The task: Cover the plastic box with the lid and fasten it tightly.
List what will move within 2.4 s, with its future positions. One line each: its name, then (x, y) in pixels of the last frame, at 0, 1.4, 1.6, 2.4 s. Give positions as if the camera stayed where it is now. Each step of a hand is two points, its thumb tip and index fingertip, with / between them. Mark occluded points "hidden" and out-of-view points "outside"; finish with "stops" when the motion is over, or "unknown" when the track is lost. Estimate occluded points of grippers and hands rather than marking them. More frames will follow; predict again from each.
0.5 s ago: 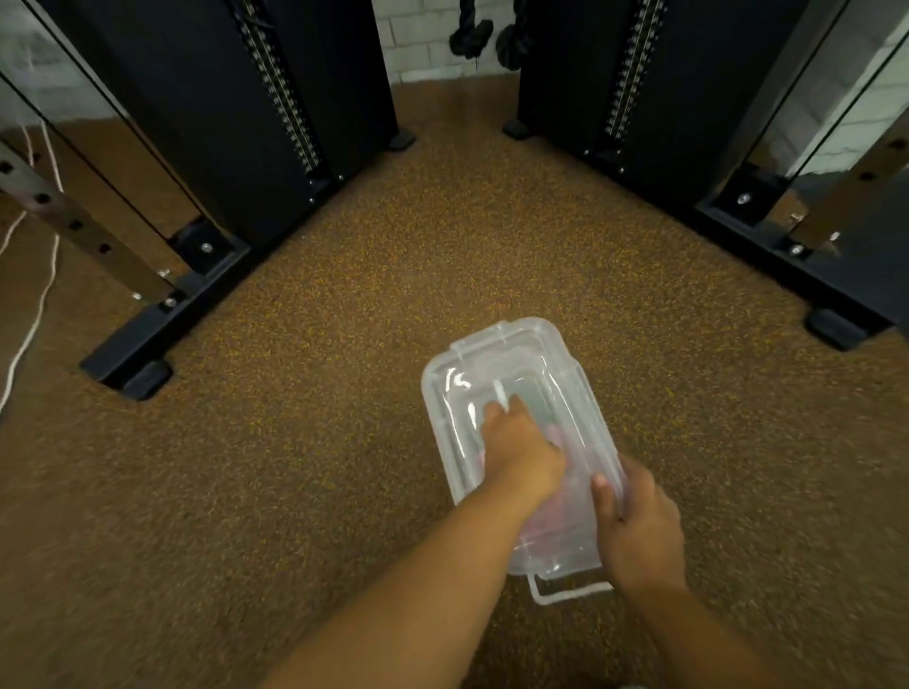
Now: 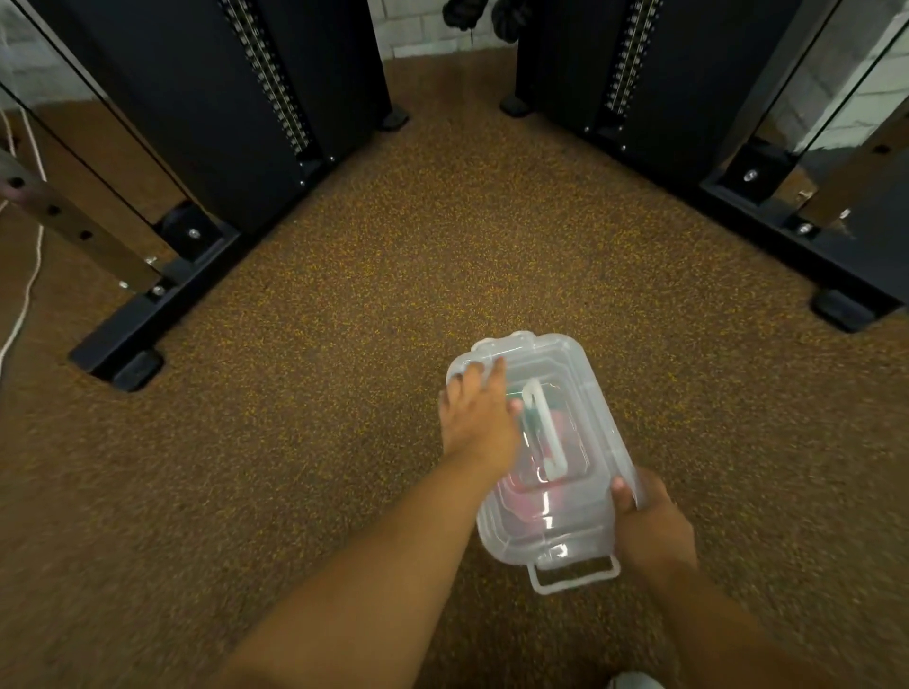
clear plastic lid with white handle: (543, 446) (487, 420) stops
clear plastic box with side latches: (551, 526) (489, 460) stops
left hand: (517, 393)/(496, 344) (421, 453)/(399, 453) (422, 453)/(390, 448) (412, 445)/(381, 438)
right hand: (615, 477)/(628, 470) (574, 454)/(582, 422) (581, 446)/(599, 417) (584, 442)/(598, 419)

